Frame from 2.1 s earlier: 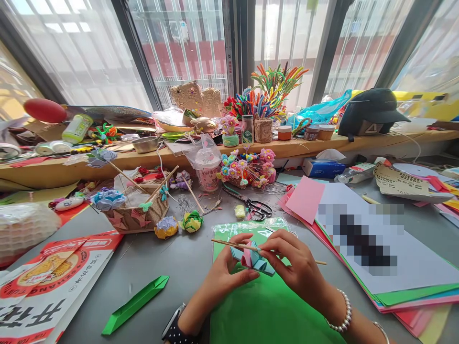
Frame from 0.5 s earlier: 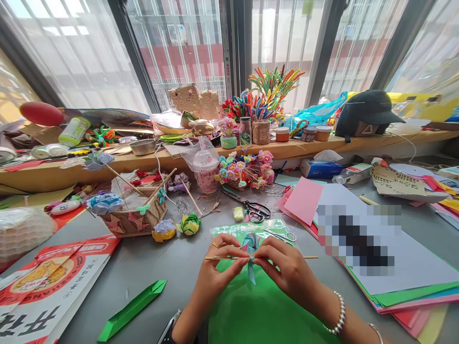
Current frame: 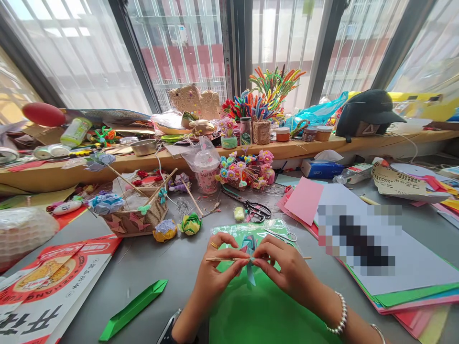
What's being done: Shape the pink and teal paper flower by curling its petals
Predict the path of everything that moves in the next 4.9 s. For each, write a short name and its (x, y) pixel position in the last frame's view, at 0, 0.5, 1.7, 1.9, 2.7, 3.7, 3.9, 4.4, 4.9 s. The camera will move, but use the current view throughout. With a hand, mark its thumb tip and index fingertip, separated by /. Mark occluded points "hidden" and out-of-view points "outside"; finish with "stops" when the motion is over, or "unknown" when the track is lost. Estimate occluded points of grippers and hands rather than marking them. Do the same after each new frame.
left hand: (246, 258)/(250, 259) (247, 262)/(252, 261) (247, 262)/(252, 262) (247, 263)/(251, 262) (248, 263)/(252, 261) (247, 264)/(251, 264) (247, 264)/(252, 264) (247, 266)/(243, 240) (254, 277)/(249, 238)

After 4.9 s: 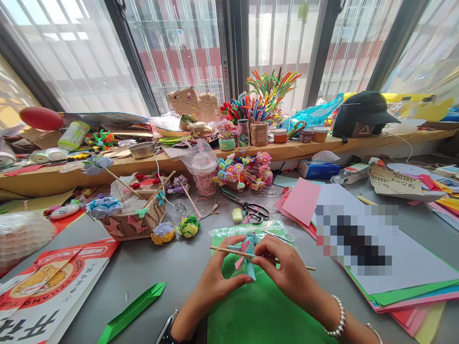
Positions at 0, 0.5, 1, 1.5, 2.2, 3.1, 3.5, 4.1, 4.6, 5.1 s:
pink and teal paper flower: (246, 253) (245, 254) (246, 253) (245, 255) (246, 251) (242, 243) (245, 250) stops
thin wooden skewer: (262, 258) (262, 257) (263, 258) (260, 259) (261, 260) (265, 245) (276, 241) (273, 245) (271, 250) (270, 246)
left hand: (252, 278)/(247, 240) (251, 275)/(247, 243) (251, 274)/(247, 243) (252, 277)/(249, 246) (254, 286)/(244, 233) (241, 257)/(239, 242) (235, 256)/(239, 243) (250, 271)/(246, 243) (252, 267)/(250, 248) (254, 264)/(251, 245)
right hand: (254, 257)/(257, 263) (256, 257)/(257, 264) (258, 258)/(255, 262) (255, 258)/(257, 265) (256, 260)/(258, 266) (266, 247)/(267, 246) (262, 251)/(259, 244) (258, 254)/(264, 260) (255, 262)/(261, 268) (256, 259)/(261, 263)

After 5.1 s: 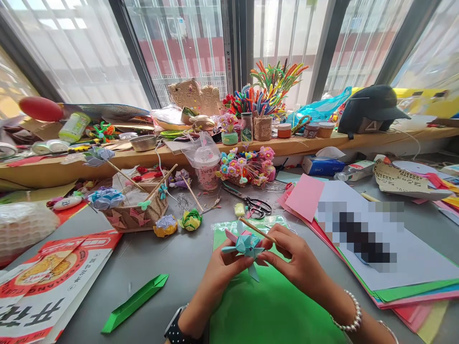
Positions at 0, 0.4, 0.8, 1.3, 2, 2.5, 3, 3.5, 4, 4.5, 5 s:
pink and teal paper flower: (247, 247) (248, 248) (247, 246) (241, 240) (246, 244) (251, 239) (251, 249) stops
thin wooden skewer: (274, 241) (275, 239) (275, 244) (277, 234) (274, 248) (283, 244) (279, 249) (275, 247) (275, 250) stops
left hand: (257, 258)/(254, 240) (259, 258)/(253, 241) (258, 257)/(252, 238) (249, 248)/(251, 241) (254, 254)/(253, 241) (229, 243)/(216, 217) (246, 256)/(256, 253) (241, 254)/(253, 251) (243, 255)/(253, 253) (246, 255)/(249, 259) (247, 255)/(247, 260)
right hand: (259, 253)/(264, 257) (260, 250)/(266, 257) (263, 248)/(266, 257) (278, 237)/(265, 237) (265, 246)/(263, 249) (268, 244)/(261, 245) (260, 255)/(250, 256) (257, 254)/(252, 253) (257, 251)/(252, 254) (256, 254)/(251, 258) (258, 256)/(250, 258)

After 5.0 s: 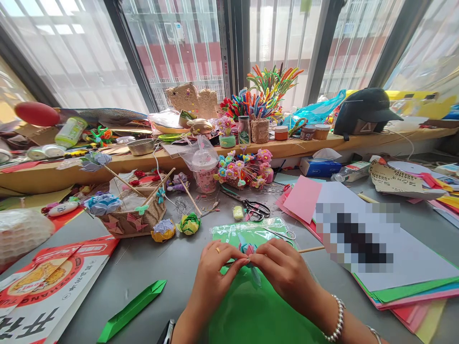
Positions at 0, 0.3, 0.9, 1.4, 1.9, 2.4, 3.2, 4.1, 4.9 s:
thin wooden skewer: (274, 255) (274, 255) (272, 256) (267, 254) (267, 251) (270, 252) (265, 250) (269, 251) (267, 254)
left hand: (246, 258)/(246, 264) (249, 261)/(245, 267) (247, 261)/(245, 266) (241, 258)/(242, 261) (239, 259)/(244, 268) (244, 259)/(243, 258) (242, 257)/(246, 257) (241, 254)/(225, 223) (249, 250)/(236, 234)
right hand: (256, 259)/(248, 261) (256, 261)/(248, 263) (256, 262)/(248, 264) (254, 258)/(246, 259) (257, 257)/(247, 256) (257, 256)/(250, 255) (257, 256)/(249, 254) (261, 252)/(254, 251) (261, 254)/(253, 254)

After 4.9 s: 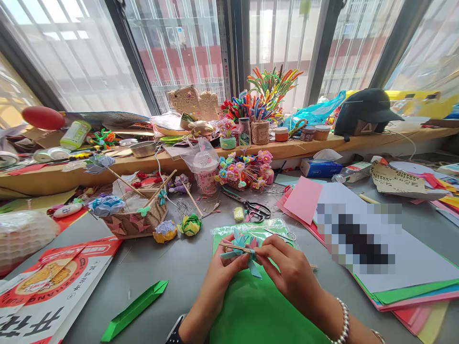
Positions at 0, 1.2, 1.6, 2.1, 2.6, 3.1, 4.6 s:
thin wooden skewer: (268, 255) (266, 260) (267, 262) (270, 262) (273, 260) stops
right hand: (262, 254)/(253, 255) (259, 258)/(249, 263) (258, 259)/(249, 261) (257, 257)/(252, 262) stops

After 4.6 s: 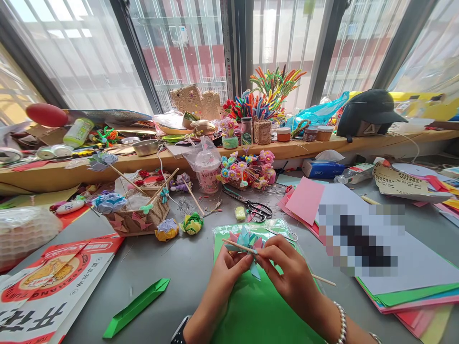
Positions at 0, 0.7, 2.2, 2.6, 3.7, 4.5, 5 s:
pink and teal paper flower: (247, 246) (248, 247) (255, 253) (251, 247) (249, 245) (250, 242) (247, 241)
left hand: (253, 252)/(243, 236) (255, 254)/(242, 231) (244, 258)/(257, 254) (240, 256)/(255, 254) (242, 257)/(251, 255) (245, 257)/(254, 253) (243, 258)/(250, 256)

